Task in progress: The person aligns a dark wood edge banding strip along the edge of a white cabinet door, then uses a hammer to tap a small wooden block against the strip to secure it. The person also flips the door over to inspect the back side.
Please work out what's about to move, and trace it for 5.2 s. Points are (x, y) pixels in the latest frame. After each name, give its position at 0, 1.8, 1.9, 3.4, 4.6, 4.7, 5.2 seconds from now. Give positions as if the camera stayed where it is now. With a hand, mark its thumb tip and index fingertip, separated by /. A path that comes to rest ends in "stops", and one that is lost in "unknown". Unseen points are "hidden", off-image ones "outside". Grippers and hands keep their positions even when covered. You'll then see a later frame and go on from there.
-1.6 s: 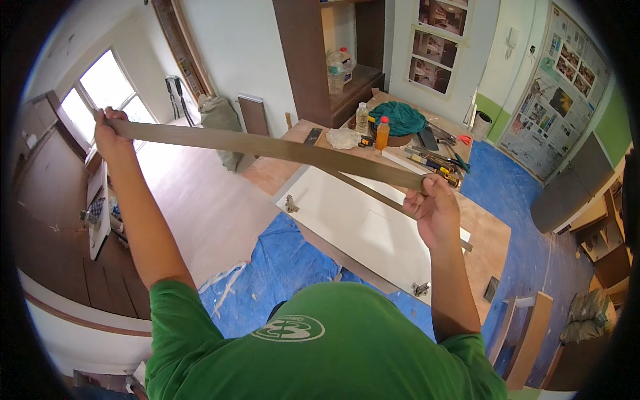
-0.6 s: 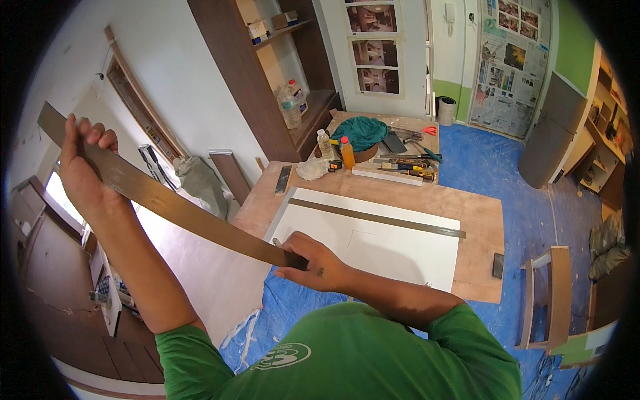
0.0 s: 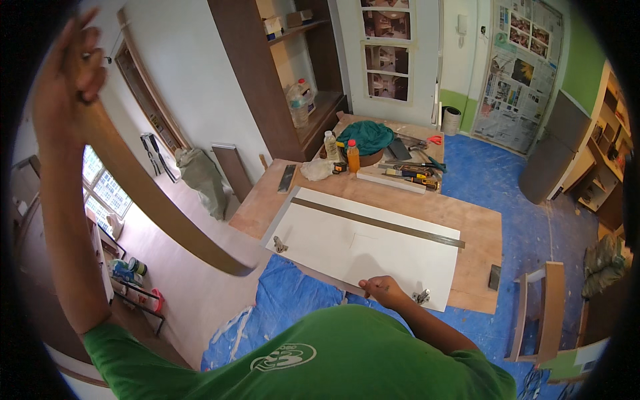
long dark wood-grain edge banding strip: (170, 218) (316, 230) (315, 229) (325, 235) (370, 232) (374, 230) (353, 237)
right hand: (357, 288)/(359, 281) (557, 199)/(545, 201) (556, 198)/(544, 201) (544, 193)/(533, 188) (539, 190)/(526, 194) (537, 190)/(524, 196) (488, 184)/(482, 182)

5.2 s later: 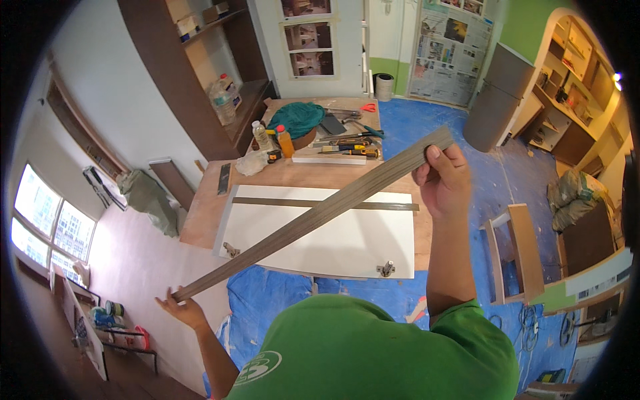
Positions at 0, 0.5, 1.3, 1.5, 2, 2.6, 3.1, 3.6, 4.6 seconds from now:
long dark wood-grain edge banding strip: (300, 226) (267, 258) (229, 338) (196, 255) (186, 293) (238, 301) (271, 286) (278, 284) (226, 313)
left hand: (182, 292)/(166, 289) (234, 284)/(220, 267) (261, 277)/(235, 256) (213, 274)/(187, 259) (115, 269)/(110, 266) (153, 293)/(163, 293) (201, 288)/(209, 290) (215, 279)/(221, 276) (172, 304)/(180, 302)
right hand: (433, 145)/(426, 144) (280, 206)/(281, 212) (267, 216)/(268, 238) (266, 273)/(260, 266) (293, 314)/(290, 308) (338, 295)/(332, 286) (380, 301)/(383, 301) (388, 285)/(398, 283) (280, 321)/(285, 320)

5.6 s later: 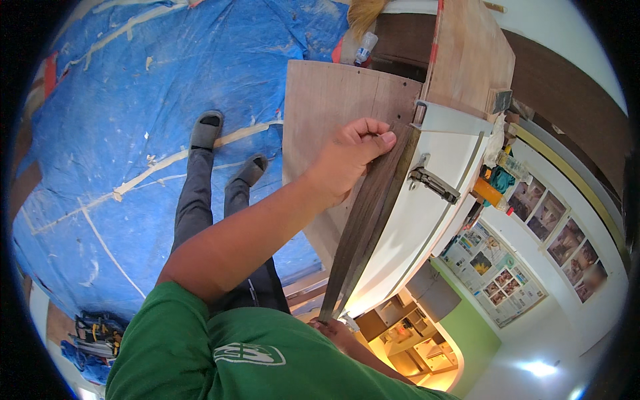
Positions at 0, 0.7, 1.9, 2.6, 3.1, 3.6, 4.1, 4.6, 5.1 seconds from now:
left hand: (392, 133)/(390, 131) (394, 133)/(400, 133) (393, 135)/(401, 131) (398, 130)/(402, 133) (397, 128)/(400, 135) (391, 130)/(393, 136) (408, 133)/(397, 130) (406, 128)/(395, 131) (407, 127)/(396, 132)

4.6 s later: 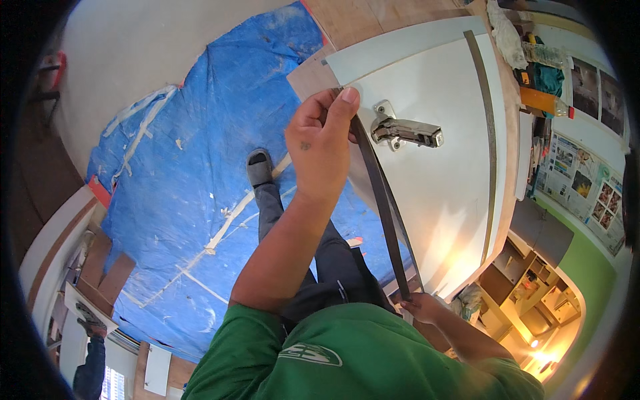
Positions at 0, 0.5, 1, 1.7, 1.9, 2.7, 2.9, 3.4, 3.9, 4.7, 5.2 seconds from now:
long dark wood-grain edge banding strip: (390, 232) (385, 234) (393, 233) (392, 233) (391, 230) (392, 231) (394, 230) (398, 228) (401, 227) (418, 223) (416, 218)
left hand: (348, 90)/(353, 97) (347, 89)/(354, 98) (342, 95)/(354, 100) (340, 90)/(353, 107) (339, 87)/(352, 107) (342, 87)/(357, 106) (345, 89)/(358, 106) (346, 93)/(360, 99) (349, 92)/(359, 90) (355, 93)/(358, 75) (362, 85)/(361, 68)

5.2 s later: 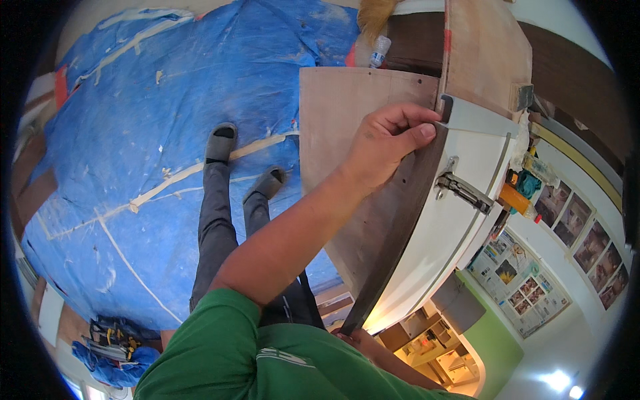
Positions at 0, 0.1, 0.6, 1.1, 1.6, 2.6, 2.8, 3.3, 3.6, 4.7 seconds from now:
long dark wood-grain edge banding strip: (386, 260) (385, 259) (378, 259) (378, 258) (378, 259) (378, 256) (376, 259) (376, 255) (370, 258) (381, 255)
left hand: (427, 130)/(433, 115) (425, 128)/(431, 112) (409, 175)/(409, 167) (405, 174)/(407, 168) (411, 175)/(409, 170) (398, 219)/(397, 217) (397, 223)/(396, 220) (400, 220)/(398, 215) (406, 230)/(398, 216) (390, 229)/(396, 225)

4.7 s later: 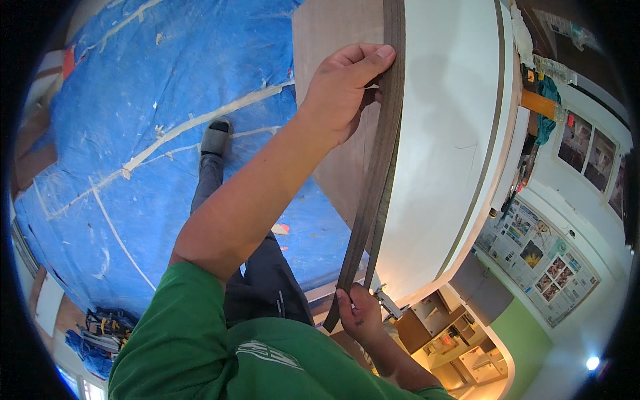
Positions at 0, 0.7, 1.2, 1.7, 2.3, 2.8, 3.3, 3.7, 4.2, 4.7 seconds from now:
long dark wood-grain edge banding strip: (388, 125) (390, 144) (389, 151) (388, 152) (394, 132) (395, 135) (394, 135) (393, 148) (393, 152) (392, 154)
left hand: (386, 50)/(395, 58) (390, 111)/(389, 112) (389, 117)/(389, 117) (392, 119)/(389, 120) (391, 147)/(388, 144) (390, 151)/(386, 150) (391, 156)/(384, 155) (382, 197)/(379, 196) stops

